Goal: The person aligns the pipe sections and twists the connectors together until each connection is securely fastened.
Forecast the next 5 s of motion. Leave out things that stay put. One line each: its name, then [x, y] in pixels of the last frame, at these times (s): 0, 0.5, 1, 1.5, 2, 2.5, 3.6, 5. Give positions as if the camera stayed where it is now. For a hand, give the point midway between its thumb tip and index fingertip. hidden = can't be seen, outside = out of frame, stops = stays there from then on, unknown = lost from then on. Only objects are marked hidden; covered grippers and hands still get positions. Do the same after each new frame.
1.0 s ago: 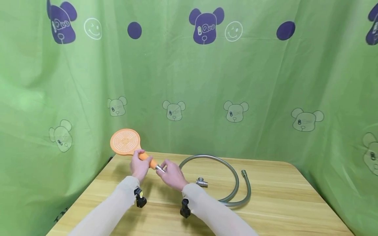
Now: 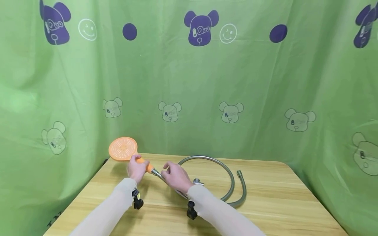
orange shower head: [126, 151] [127, 153] [128, 154] [129, 158] [130, 161] [131, 163] [134, 163] [134, 164]
flexible metal shower hose: [223, 199] [188, 200] [193, 201] [196, 202] [199, 203] [200, 204] [205, 205] [205, 205]
left hand: [155, 158] [155, 160] [155, 162] [155, 164] [155, 167] [155, 169] [157, 171] [183, 168]
right hand: [172, 169] [179, 169] [186, 170] [190, 169] [194, 169] [197, 169] [203, 169] [224, 172]

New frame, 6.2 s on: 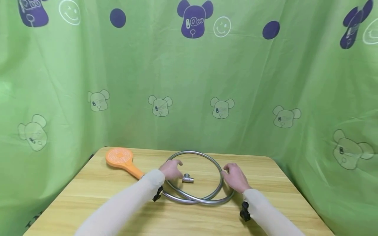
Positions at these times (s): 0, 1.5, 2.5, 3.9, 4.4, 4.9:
right hand: [232, 169] [239, 175] [239, 175] [237, 169] stops

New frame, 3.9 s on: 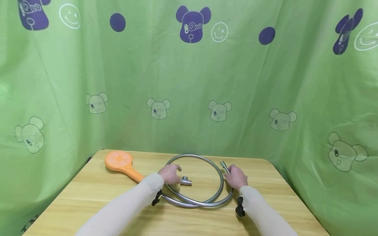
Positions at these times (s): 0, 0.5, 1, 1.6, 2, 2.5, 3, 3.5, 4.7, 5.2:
left hand: [190, 175] [191, 175] [192, 176] [193, 177] [194, 178] [194, 179] [195, 181] [196, 181] [196, 181] [194, 178]
right hand: [235, 172] [236, 170] [236, 172] [237, 173] [237, 171] [235, 170] [233, 170] [230, 169] [222, 169] [218, 168]

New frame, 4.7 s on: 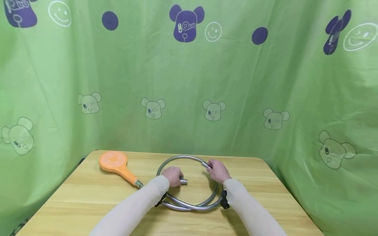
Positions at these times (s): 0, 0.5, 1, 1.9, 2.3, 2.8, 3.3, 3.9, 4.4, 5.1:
flexible metal shower hose: [192, 207] [191, 208] [188, 208] [185, 210] stops
small metal T-shaped valve: [182, 182] [181, 175] [180, 170] [177, 169] stops
left hand: [191, 180] [188, 177] [188, 171] [185, 169] [184, 170] [183, 170] [183, 169] [184, 168] [185, 166] [184, 165]
right hand: [216, 169] [213, 168] [207, 167] [198, 167] [196, 167] [195, 168] stops

